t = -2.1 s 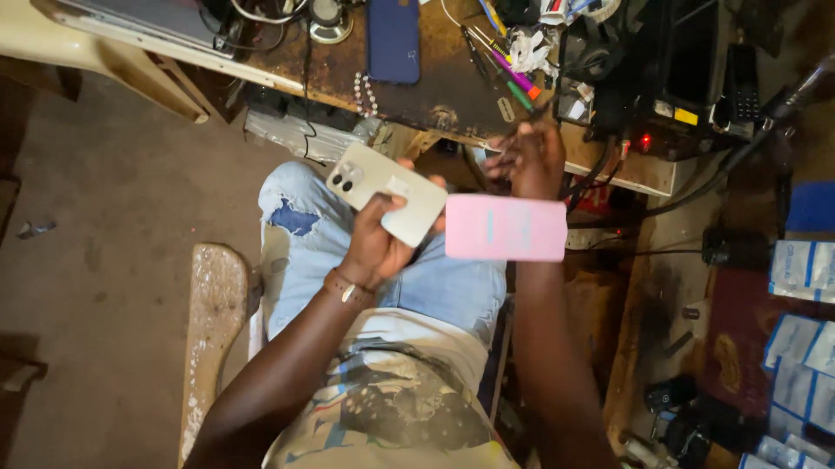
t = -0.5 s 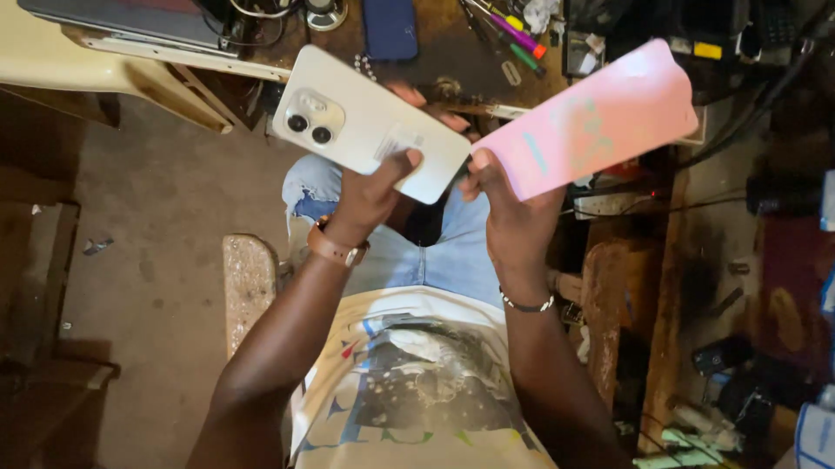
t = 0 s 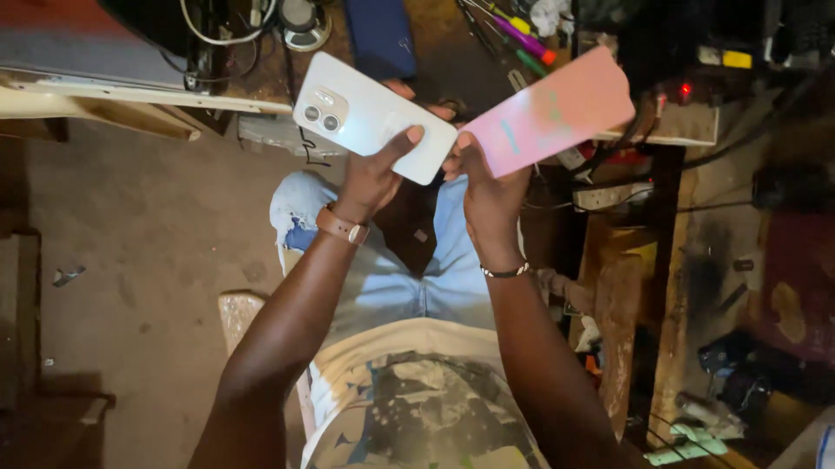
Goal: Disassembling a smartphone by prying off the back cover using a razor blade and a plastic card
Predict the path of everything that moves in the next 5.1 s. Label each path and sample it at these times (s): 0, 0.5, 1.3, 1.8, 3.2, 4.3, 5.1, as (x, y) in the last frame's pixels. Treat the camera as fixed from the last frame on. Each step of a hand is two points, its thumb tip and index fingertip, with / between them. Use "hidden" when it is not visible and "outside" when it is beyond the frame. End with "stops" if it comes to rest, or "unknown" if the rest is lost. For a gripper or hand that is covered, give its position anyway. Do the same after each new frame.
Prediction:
white smartphone: (374, 119) (358, 94) (365, 97) (362, 98) (361, 95) (345, 90) (344, 98)
pink plastic card: (548, 113) (555, 108) (555, 98) (546, 111) (546, 119) (519, 103) (519, 145)
left hand: (417, 131)/(408, 96) (404, 110)/(398, 72) (412, 116)/(408, 80) (405, 115)/(402, 80) (409, 117)/(409, 82) (361, 96)/(398, 84) (356, 97)/(384, 80)
right hand: (463, 135)/(466, 134) (460, 126)/(461, 129) (462, 129)/(471, 127) (452, 132)/(458, 129) (460, 133)/(445, 163) (430, 131)/(425, 171) (431, 147)/(414, 167)

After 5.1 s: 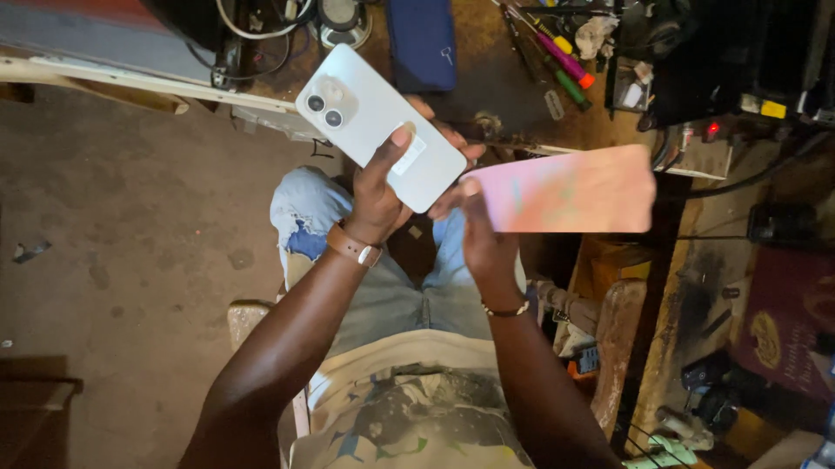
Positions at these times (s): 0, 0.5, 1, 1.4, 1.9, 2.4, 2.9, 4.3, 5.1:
pink plastic card: (561, 191) (566, 182) (533, 195) (533, 184) (539, 179) (536, 175) (557, 183) (548, 170) (550, 174)
left hand: (397, 131)/(425, 111) (412, 145)/(443, 118) (427, 158)/(448, 123) (427, 154)/(446, 121) (427, 159)/(445, 121) (436, 166)/(446, 125) (443, 166)/(449, 123) (439, 157)/(443, 120) (439, 162)/(442, 122)
right hand: (468, 184)/(445, 201) (479, 177)/(460, 193) (479, 182)/(474, 179) (480, 181)/(480, 176) (477, 177)/(453, 194) (477, 174)/(455, 193) (489, 174)/(482, 185) (474, 176)/(504, 162) (476, 176)/(505, 162)

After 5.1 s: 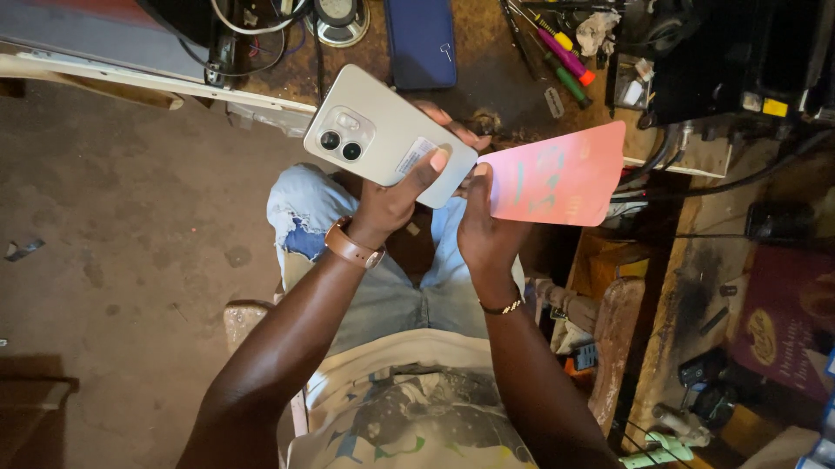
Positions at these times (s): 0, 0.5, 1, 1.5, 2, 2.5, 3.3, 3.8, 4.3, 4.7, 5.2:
white smartphone: (390, 135) (393, 138) (383, 131) (385, 123) stops
pink plastic card: (553, 176) (553, 178) (583, 101) (536, 39) stops
thin black pry tool: hidden hidden hidden hidden hidden hidden (672, 59) (575, 170) (553, 150) stops
left hand: (441, 164)/(444, 123) (446, 164)/(447, 125) (424, 148)/(436, 116) (421, 139)/(439, 112) (421, 136)/(433, 109) (424, 137)/(437, 110) (414, 135)/(431, 109) (432, 136)/(435, 108) (419, 132)/(429, 102) (422, 134)/(430, 102) (426, 135)/(434, 102)
right hand: (478, 176)/(506, 163) (478, 181)/(510, 168) (502, 140)/(498, 147) (536, 89)/(553, 97) (531, 105)/(528, 79) (611, 29)/(614, 11) (622, 84)/(670, 64) (516, 152)/(545, 155) (502, 146)/(520, 145) stops

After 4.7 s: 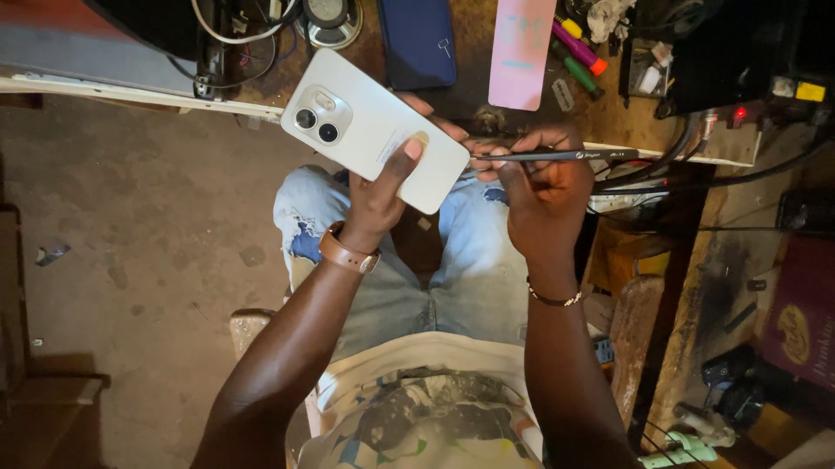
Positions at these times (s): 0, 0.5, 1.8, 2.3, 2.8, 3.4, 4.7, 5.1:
pink plastic card: (521, 42) (521, 42) (521, 42) (521, 42) (521, 42) (521, 42) (581, 90) (548, 108)
thin black pry tool: (556, 155) (554, 154) (548, 154) (547, 149) (536, 152) (537, 136) (532, 70) (531, 70)
left hand: (413, 146)/(422, 110) (418, 146)/(426, 110) (422, 142)/(434, 114) (424, 145)/(439, 118) (418, 141)/(429, 115) (409, 138)/(433, 113) (406, 130)/(400, 92) (408, 129)/(397, 96)
right hand: (498, 155)/(518, 153) (500, 153)/(519, 153) (493, 152)/(513, 151) (496, 152)/(515, 148) (486, 152)/(505, 149) (481, 179)/(497, 131) (489, 154)/(496, 149) (486, 151)/(476, 157)

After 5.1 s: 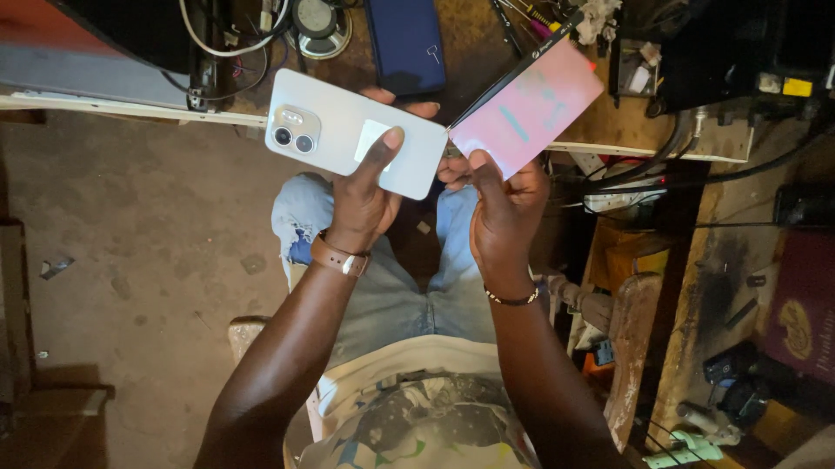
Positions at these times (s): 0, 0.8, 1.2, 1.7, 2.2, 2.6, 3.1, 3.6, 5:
white smartphone: (356, 134) (358, 133) (355, 135) (363, 136) (367, 139) (365, 142) (368, 144) stops
pink plastic card: (528, 111) (562, 129) (556, 135) (557, 146) (562, 153) (558, 163) (557, 172) (558, 167) (565, 159)
thin black pry tool: (514, 73) (520, 86) (514, 90) (519, 100) (524, 105) (523, 104) (525, 107) stops
left hand: (395, 134)/(384, 102) (398, 137)/(392, 108) (399, 140)/(393, 109) (403, 144)/(400, 113) (413, 147)/(411, 113) (408, 151)/(407, 118) (410, 151)/(411, 116) (411, 152)/(414, 120) (415, 153)/(415, 122)
right hand: (474, 154)/(465, 159) (464, 151)/(454, 162) (457, 152)/(455, 177) (457, 158)/(459, 191) (468, 159)/(459, 190) (471, 161)/(463, 189) (470, 161)/(472, 189) (462, 163)/(474, 195) (476, 169)/(487, 199)

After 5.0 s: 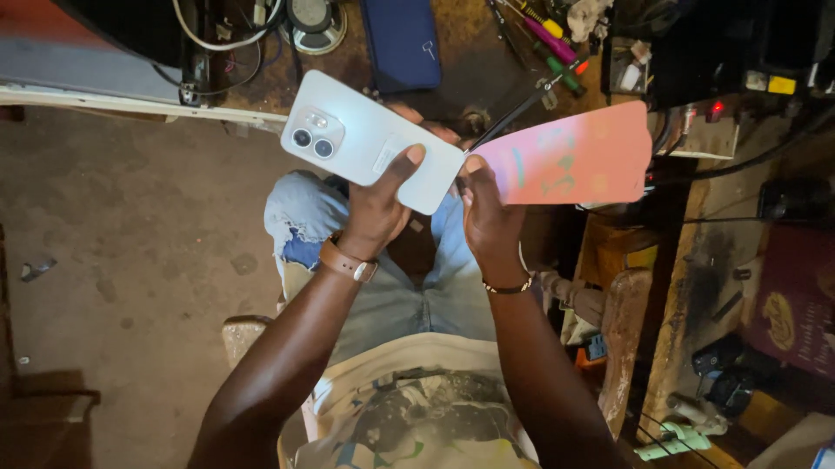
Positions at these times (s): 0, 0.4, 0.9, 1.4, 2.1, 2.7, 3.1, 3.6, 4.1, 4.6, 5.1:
white smartphone: (373, 142) (373, 144) (375, 143) (378, 143) (380, 132) (423, 111) (464, 106) (467, 97) (473, 77) (479, 83) (481, 79)
pink plastic card: (562, 156) (563, 171) (559, 175) (564, 164) (566, 167) (599, 156) (614, 179) (605, 156) (591, 139) (612, 149) (629, 147)
thin black pry tool: (526, 107) (523, 104) (525, 108) (532, 107) (544, 115) (578, 112) (615, 134) (605, 123) (601, 102) (611, 98) (618, 76)
left hand: (415, 149)/(414, 119) (421, 150)/(419, 118) (421, 152)/(419, 122) (420, 153)/(420, 122) (428, 148)/(418, 83) (472, 143)/(445, 108) (541, 160)/(512, 105) (533, 141)/(509, 98) (535, 123)/(516, 85) (528, 114)/(513, 81) (539, 106)/(503, 73)
right hand: (474, 166)/(485, 195) (471, 159)/(480, 193) (454, 176)/(460, 181) (464, 184)/(465, 168) (480, 166)/(469, 197) (512, 153)/(501, 174) (532, 166)/(523, 184) (535, 150)/(525, 166) (526, 140)/(503, 148) (572, 139)/(530, 155) (560, 153)/(578, 145)

